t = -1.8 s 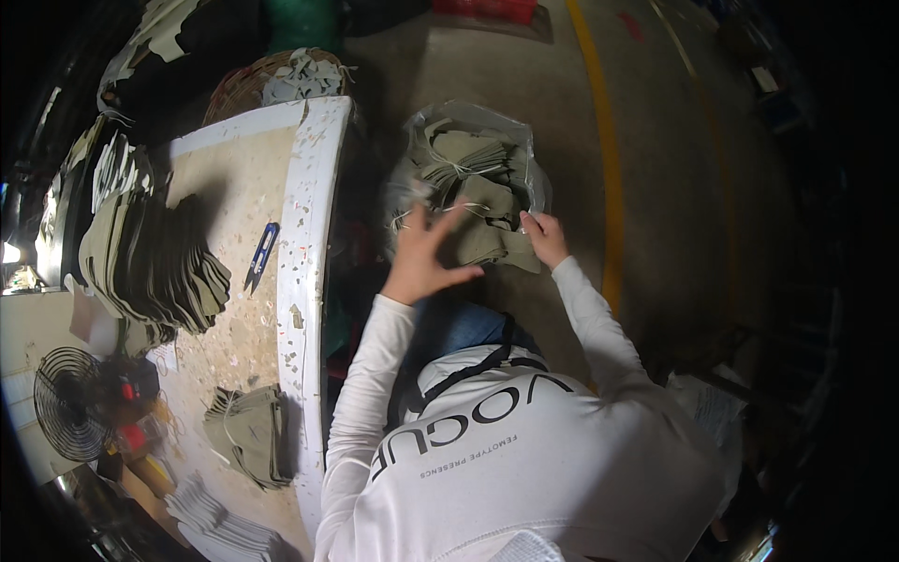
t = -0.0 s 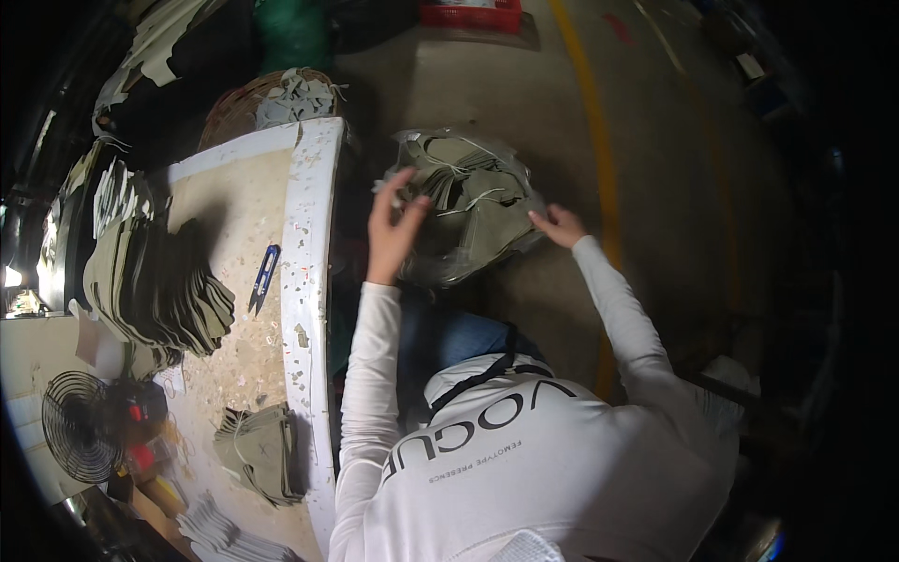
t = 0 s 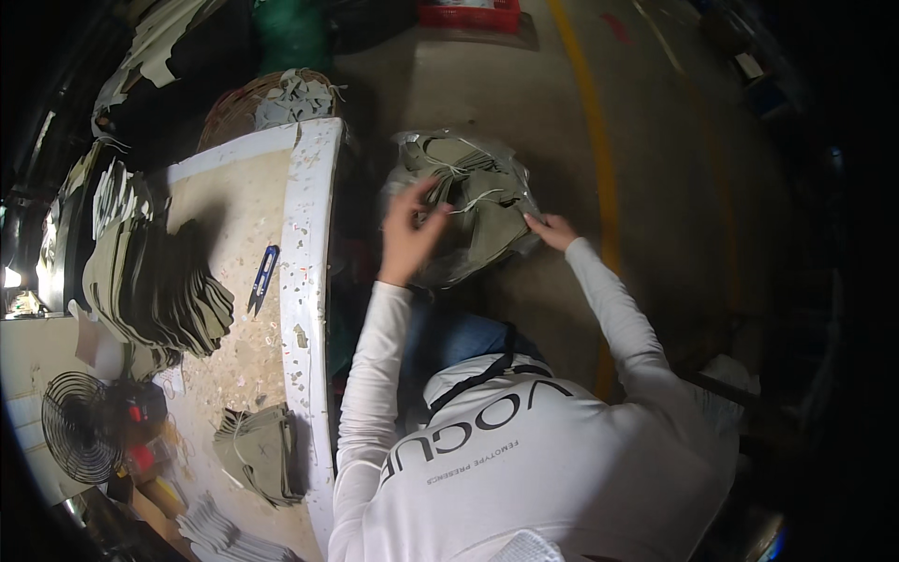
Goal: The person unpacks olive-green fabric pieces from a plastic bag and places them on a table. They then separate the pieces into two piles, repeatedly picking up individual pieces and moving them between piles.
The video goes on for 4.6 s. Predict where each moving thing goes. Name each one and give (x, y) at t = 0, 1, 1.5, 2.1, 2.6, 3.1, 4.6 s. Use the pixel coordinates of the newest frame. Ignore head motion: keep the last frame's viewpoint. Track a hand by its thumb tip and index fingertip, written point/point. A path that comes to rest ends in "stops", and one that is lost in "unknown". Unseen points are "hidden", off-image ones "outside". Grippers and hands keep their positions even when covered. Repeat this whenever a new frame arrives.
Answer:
clear plastic bag of fabric bundles: (461, 205) (446, 194) (452, 206) (395, 281) (375, 334) (375, 334) (410, 233)
tied bundle of olive fabric: (260, 452) (260, 452) (260, 452) (260, 452) (258, 470) (265, 524) (399, 221)
left hand: (446, 213)/(431, 179) (368, 192)/(341, 167) (375, 223)/(357, 200) (389, 460)/(383, 428) (295, 520)/(286, 513) (295, 526)/(290, 516) (375, 235)/(375, 204)
right hand: (526, 215)/(535, 216) (527, 166)/(517, 168) (567, 191)/(571, 168) (438, 258)/(427, 257) (254, 424)/(255, 386) (317, 491)/(268, 453) (430, 217)/(418, 173)

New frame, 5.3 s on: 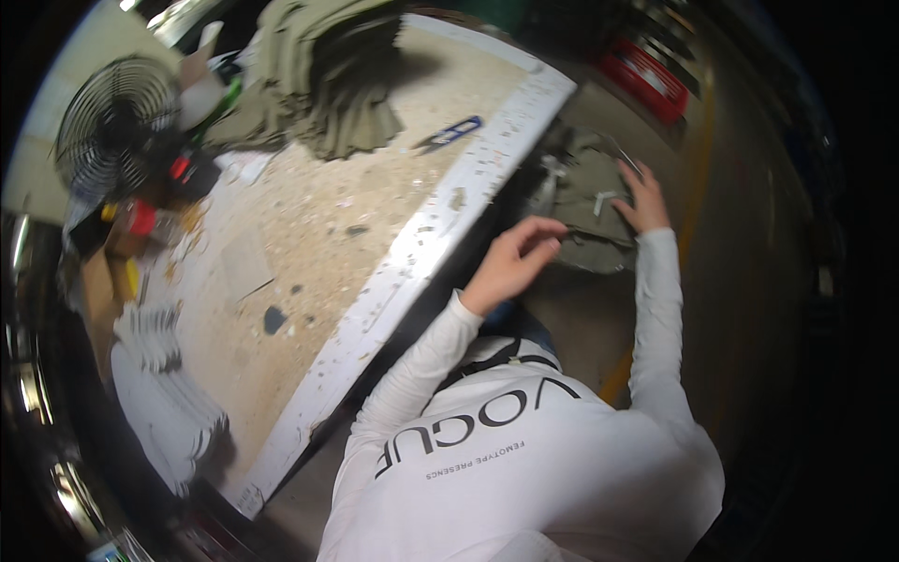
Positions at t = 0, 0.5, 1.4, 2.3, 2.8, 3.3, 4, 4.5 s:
blue thread snips: (448, 135) (446, 137) hidden (479, 81) stops
tall stack of olive fabric pieces: (330, 77) (330, 77) (352, 68) (277, 233) (273, 238) (279, 234) stops
left hand: (553, 248)/(560, 231) (343, 355)/(338, 328) (245, 320)/(227, 299) (302, 278)/(277, 236) (241, 229)/(230, 200) (265, 244)/(259, 205) (261, 249)/(253, 207) (219, 231)/(214, 208)
right hand: (614, 203)/(619, 159) (466, 128)/(452, 100) (412, 15)/(398, 23) (313, 180)/(301, 188) (335, 176)/(320, 172) (572, 211)/(589, 174) (579, 173)/(602, 150) (602, 147)/(609, 126)

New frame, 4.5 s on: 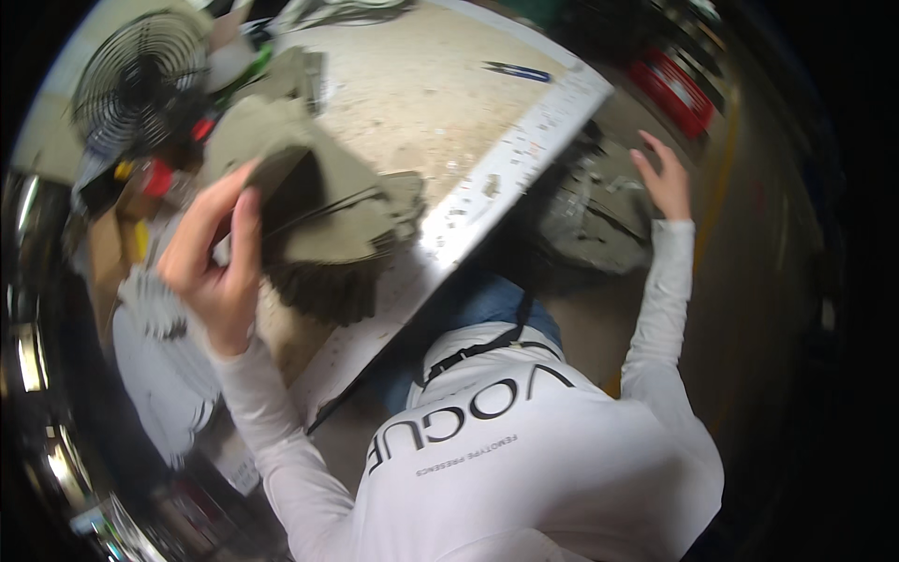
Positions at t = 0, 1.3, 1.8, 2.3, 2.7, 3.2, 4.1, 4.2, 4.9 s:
olive fabric cutouts: hidden (199, 193) (201, 169) (444, 2) (434, 104) (385, 113) stops
olive fabric cutouts: hidden hidden hidden hidden hidden hidden (236, 196) (228, 200) outside
left hand: (250, 192)/(247, 167) (303, 169)/(296, 143) unknown
right hand: (633, 152)/(641, 132) (313, 83)/(291, 68) (221, 113)/(168, 112) outside (480, 97)/(469, 73) (468, 116)/(459, 74) (409, 152)/(379, 129) (394, 130)/(364, 106) outside

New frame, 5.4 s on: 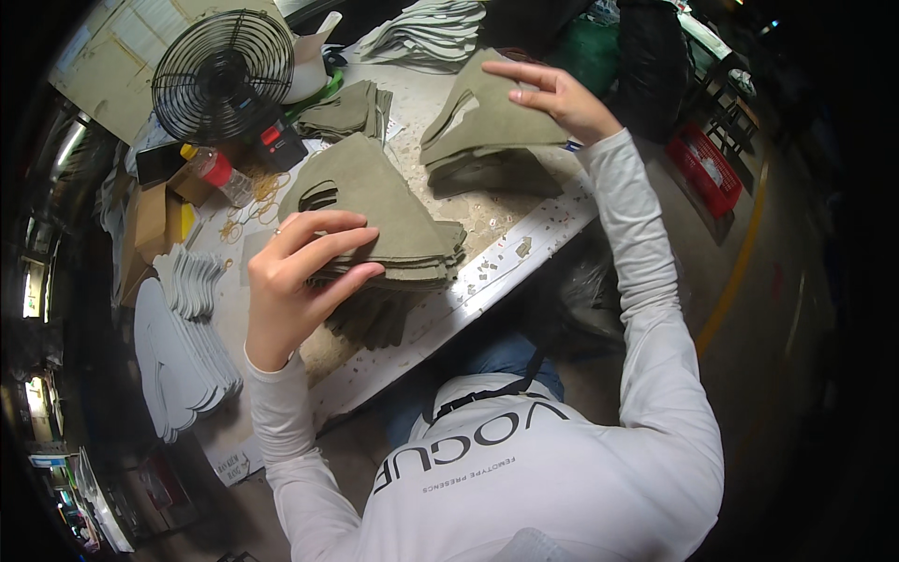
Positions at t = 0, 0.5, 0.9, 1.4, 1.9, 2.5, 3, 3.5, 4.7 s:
olive fabric cutouts: (492, 115) (492, 161) (449, 168) (449, 168) (449, 168) (449, 168) (449, 168) (449, 168) hidden
olive fabric cutouts: hidden hidden hidden (350, 188) (349, 191) (339, 206) (563, 58) (490, 123) (471, 175)
left hand: (373, 267)/(368, 231) (367, 261)/(368, 235) (382, 259)/(375, 236) (374, 243)/(375, 222) (360, 236)/(364, 224) (280, 272)/(290, 257) (385, 277)/(381, 240) (370, 248)/(356, 207) (384, 260)/(381, 240)
right hand: (513, 101)/(488, 74) (529, 149)/(516, 124) (485, 173)/(456, 148) (479, 205)/(450, 187) (462, 200)/(436, 183) (355, 171)/(320, 142) (574, 37)/(537, 1) (514, 109)/(492, 79) (471, 182)/(442, 157)

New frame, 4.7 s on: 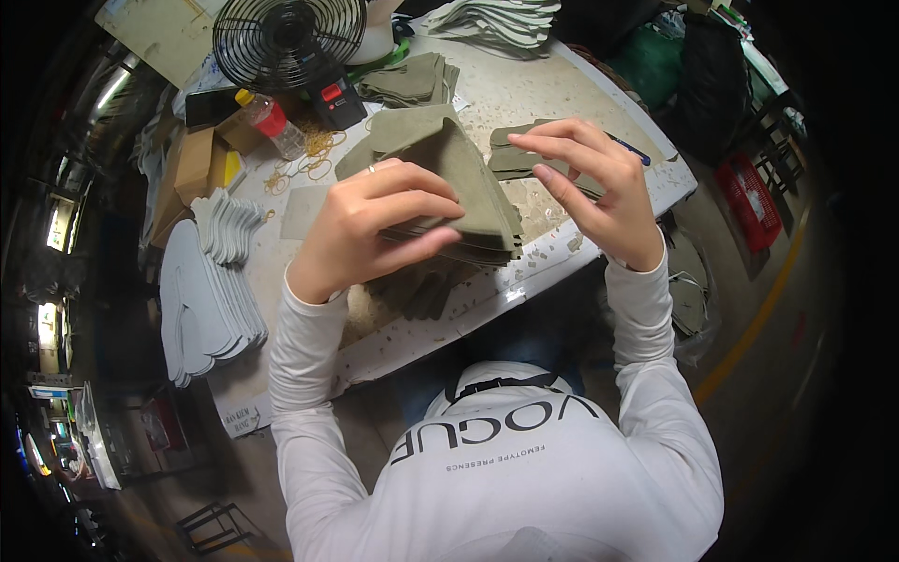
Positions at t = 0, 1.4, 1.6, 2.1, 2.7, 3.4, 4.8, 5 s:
olive fabric cutouts: (435, 166) (474, 97) (629, 56) (548, 101) (555, 152) (545, 158) stops
olive fabric cutouts: hidden hidden hidden hidden hidden (437, 169) (524, 68) (645, 78)
left hand: (446, 229)/(447, 208) (371, 150)/(365, 132) (429, 226)/(426, 195) (426, 232)/(424, 200) (423, 213)/(417, 172) (439, 228)/(450, 195) (376, 190)/(380, 178) (396, 213)/(399, 215)
right hand: (544, 166)/(521, 136) (502, 57)/(459, 25) (645, 32)/outside (564, 79)/(539, 41) (588, 159)/(581, 138) (550, 170)/(533, 148) (559, 23)/outside (647, 44)/(626, 42)

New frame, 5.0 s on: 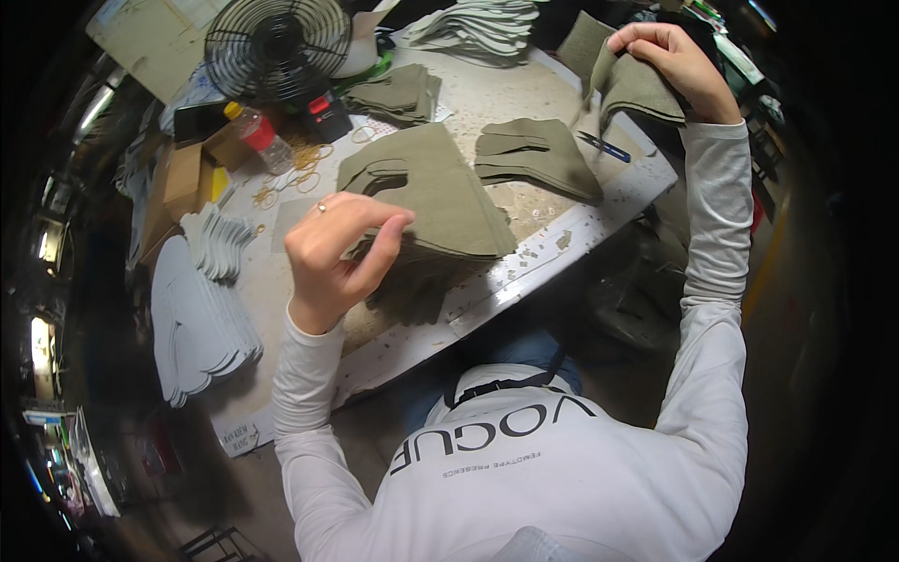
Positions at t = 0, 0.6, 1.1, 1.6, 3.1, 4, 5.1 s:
olive fabric cutouts: (622, 77) (534, 127) (537, 153) (516, 143) (516, 143) hidden hidden
olive fabric cutouts: hidden hidden (433, 182) (426, 184) (637, 76) (538, 153) (526, 140)
olive fabric cutouts: hidden hidden hidden hidden hidden (433, 184) (393, 154)
left hand: (394, 215)/(397, 217) (401, 218)/(405, 207) (427, 246)/(424, 210) (432, 254)/(436, 225) (441, 251)/(443, 199) (437, 257)/(439, 212) (357, 170)/(364, 172)
right hand: (623, 46)/(603, 45) (563, 119)/(547, 100) (579, 160)/(572, 130) (524, 179)/(502, 152) (630, 49)/(598, 19) (585, 155)/(580, 129) (484, 148)/(454, 132)

